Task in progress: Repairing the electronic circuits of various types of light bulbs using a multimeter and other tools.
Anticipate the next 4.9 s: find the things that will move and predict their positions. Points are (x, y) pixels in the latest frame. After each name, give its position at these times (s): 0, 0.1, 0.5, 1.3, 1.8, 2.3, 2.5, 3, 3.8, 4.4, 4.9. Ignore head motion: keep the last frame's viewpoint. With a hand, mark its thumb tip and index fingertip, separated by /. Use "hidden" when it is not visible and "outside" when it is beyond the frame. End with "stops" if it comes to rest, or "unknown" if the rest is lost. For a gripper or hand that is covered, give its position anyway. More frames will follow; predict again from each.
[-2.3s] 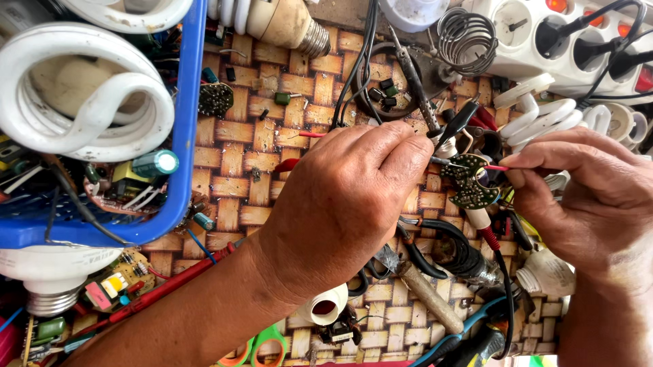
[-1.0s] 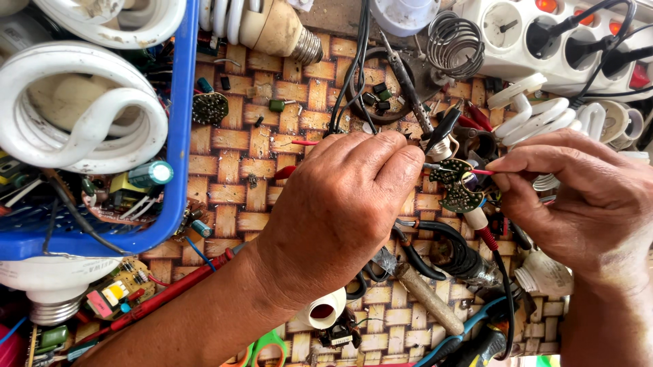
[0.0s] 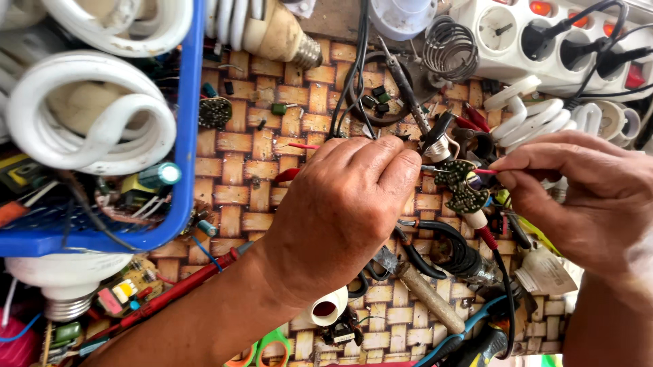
small round bulb driver circuit board with wires: (461, 186) (460, 187) (450, 190) (445, 202) (445, 196) (445, 197) (444, 198) (445, 198) (441, 197) (441, 196) (439, 190)
left hand: (398, 163)/(400, 177) (402, 166)/(400, 181) (403, 167)/(400, 185) (394, 170)/(395, 190) (399, 169)/(396, 190) (399, 168)/(396, 190) (399, 167)/(396, 189) (401, 170)/(396, 190) (413, 173)/(398, 192) (406, 169)/(396, 191) (396, 165)/(399, 157)
right hand: (498, 170)/(500, 164) (495, 170)/(498, 167) (484, 176)/(482, 172) (472, 182)/(471, 181) (478, 181)/(475, 182) (481, 178)/(476, 183) (481, 180)/(473, 183) (478, 183)/(472, 183) (476, 181)/(469, 182) (476, 193)/(470, 187) (474, 192)/(467, 179)

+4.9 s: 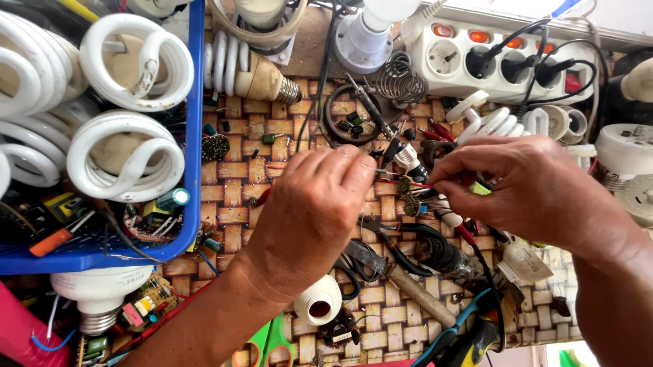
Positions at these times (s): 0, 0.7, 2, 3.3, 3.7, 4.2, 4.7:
small round bulb driver circuit board with wires: (413, 196) (414, 201) (414, 201) (432, 203) (421, 193) (416, 188) (430, 194)
black power plug with cord: (482, 61) (482, 61) (566, 95) (546, 126) stops
red and black test lead with alligator clips: (391, 153) (391, 153) hidden (478, 212) (456, 202) (447, 195) (469, 193)
left hand: (365, 176)/(367, 168) (302, 170)/(328, 166) (439, 165)/(452, 152) (436, 233)/(444, 185) (437, 227)/(433, 183) (432, 224)/(428, 179) (433, 226)/(442, 182)
right hand: (437, 193)/(430, 182) (536, 85)/(529, 75) (606, 64)/(603, 59) (505, 238)/(495, 211) (500, 213)/(496, 198) (518, 198)/(503, 187) (511, 212)/(501, 182)

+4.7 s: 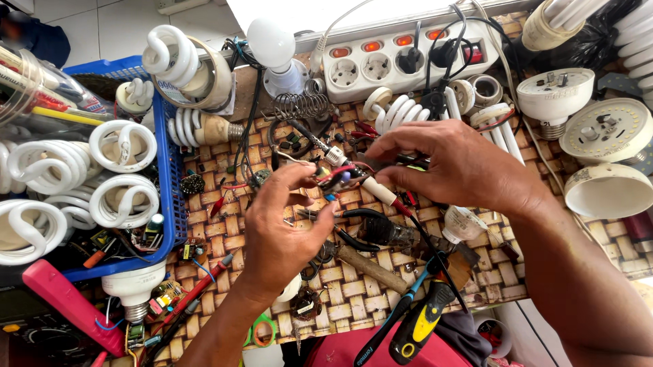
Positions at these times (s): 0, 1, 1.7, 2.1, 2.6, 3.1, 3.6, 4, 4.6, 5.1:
small round bulb driver circuit board with wires: (337, 181) (356, 212) (368, 220) (363, 227) (361, 236) (362, 235) (363, 239) (371, 237) (347, 213) (332, 192)
red and black test lead with alligator clips: (362, 173) (338, 169) (336, 170) (324, 180) (325, 182) (326, 180) (332, 175) (331, 180) (358, 195) (360, 184)
left hand: (330, 205)/(315, 170) (341, 217)/(350, 197) (349, 229)/(358, 209) (352, 233)/(353, 212) (356, 249)/(352, 217) (355, 251)/(351, 219) (358, 257)/(350, 228) (361, 252)/(359, 235) (348, 235)/(328, 203) (336, 215)/(313, 187)
right hand: (381, 180)/(369, 159) (341, 178)/(318, 150) (339, 169)/(314, 177) (321, 185)/(304, 183) (322, 187)/(314, 181) (331, 184)/(309, 176) (329, 180)/(327, 176) (316, 196)/(308, 182) (361, 193)/(340, 193) (366, 188)/(365, 167)

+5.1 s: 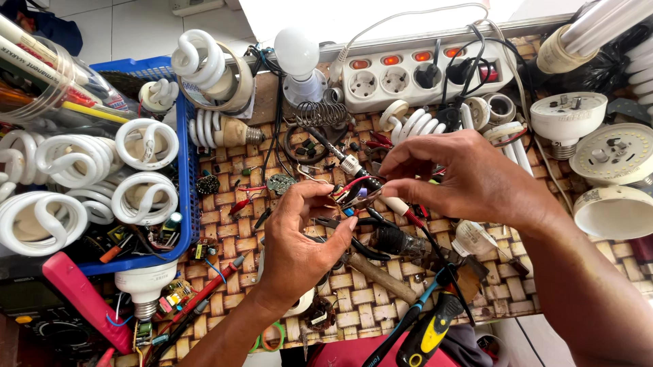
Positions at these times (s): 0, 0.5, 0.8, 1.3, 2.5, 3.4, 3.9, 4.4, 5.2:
small round bulb driver circuit board with wires: (348, 198) (342, 197) (344, 196) (342, 199) (343, 199) (339, 191) (339, 190) (332, 187) (326, 182)
red and black test lead with alligator clips: (375, 192) (362, 188) hidden hidden (358, 198) (364, 201) (362, 201) (371, 203) (362, 206)
left hand: (352, 221)/(331, 192) (350, 217)/(331, 189) (350, 214)/(331, 188) (346, 214)/(330, 188) (351, 215)/(333, 187) (347, 213)/(327, 182) (345, 212)/(324, 181) (340, 211)/(319, 180) (325, 207)/(310, 170)
right hand: (385, 196)/(384, 176) (364, 204)/(351, 193) (360, 203)/(362, 196) (360, 208)/(352, 195) (363, 195)/(353, 191) (372, 198)/(364, 191) (365, 201)/(355, 188) (385, 208)/(369, 192) (361, 227)/(351, 192)

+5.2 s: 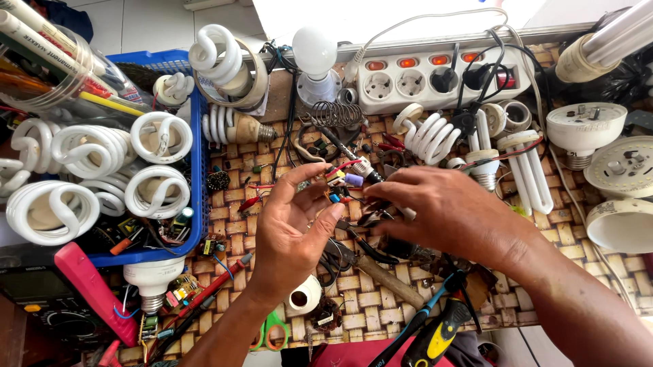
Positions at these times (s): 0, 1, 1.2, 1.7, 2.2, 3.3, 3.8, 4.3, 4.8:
small round bulb driver circuit board with wires: (341, 183) (355, 198) (355, 197) (355, 200) (361, 194) (315, 219) (292, 230) (293, 232) (317, 222)
lime green utility knife: (518, 209) (518, 209) (518, 209) (518, 209) (518, 209) (518, 209) (518, 209) (518, 209) (442, 198)
left hand: (340, 209)/(325, 170) (350, 223)/(345, 176) (350, 223)/(345, 177) (349, 223)/(348, 181) (354, 221)/(346, 175) (336, 238)/(306, 204) (309, 237)/(289, 212) (297, 212)/(297, 208) (315, 194)/(316, 190)
right hand: (373, 230)/(365, 194) (374, 204)/(370, 186) (378, 200)/(376, 183) (380, 196)/(377, 182) (383, 187)/(385, 171) (348, 165)/(341, 154) (319, 199)/(310, 188) (379, 161)/(370, 151) (429, 206)/(440, 188)

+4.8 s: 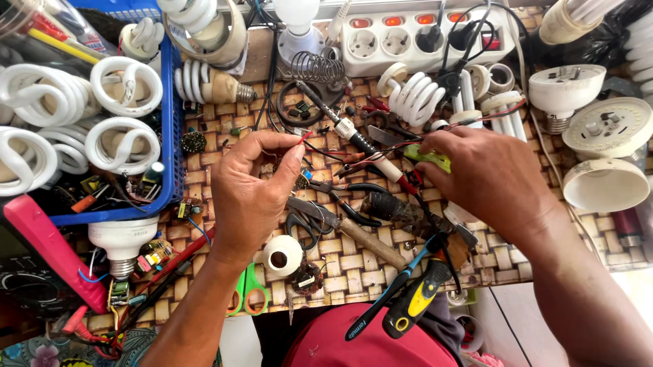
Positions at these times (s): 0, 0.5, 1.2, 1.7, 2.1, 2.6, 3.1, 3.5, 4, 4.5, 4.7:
small round bulb driver circuit board with wires: (301, 178) (298, 181) (316, 179) (311, 177) (310, 175) (315, 170) (338, 189) (332, 193) (334, 196) (330, 198) (335, 208)
lime green utility knife: (428, 156) (421, 159) (401, 161) (332, 154) (320, 152) (326, 142) (343, 160) (376, 146) (345, 157) (346, 163) (342, 170)
left hand: (298, 148)/(299, 144) (295, 151)/(296, 147) (313, 156)/(311, 147) (306, 154)/(301, 144) (312, 155)/(308, 151) (315, 144)/(315, 137) (329, 161)/(332, 156) (332, 171)/(329, 162) (338, 182)/(342, 163) (336, 180)/(345, 164) (342, 186)/(350, 175)
right hand: (415, 168)/(427, 151) (436, 164)/(440, 166) (400, 182)/(390, 150) (354, 176)/(332, 138) (343, 170)/(322, 142) (350, 162)/(326, 126) (367, 161)/(338, 137) (391, 152)/(367, 129) (356, 177)/(336, 156) (356, 178)/(350, 170) (350, 185)/(350, 181)

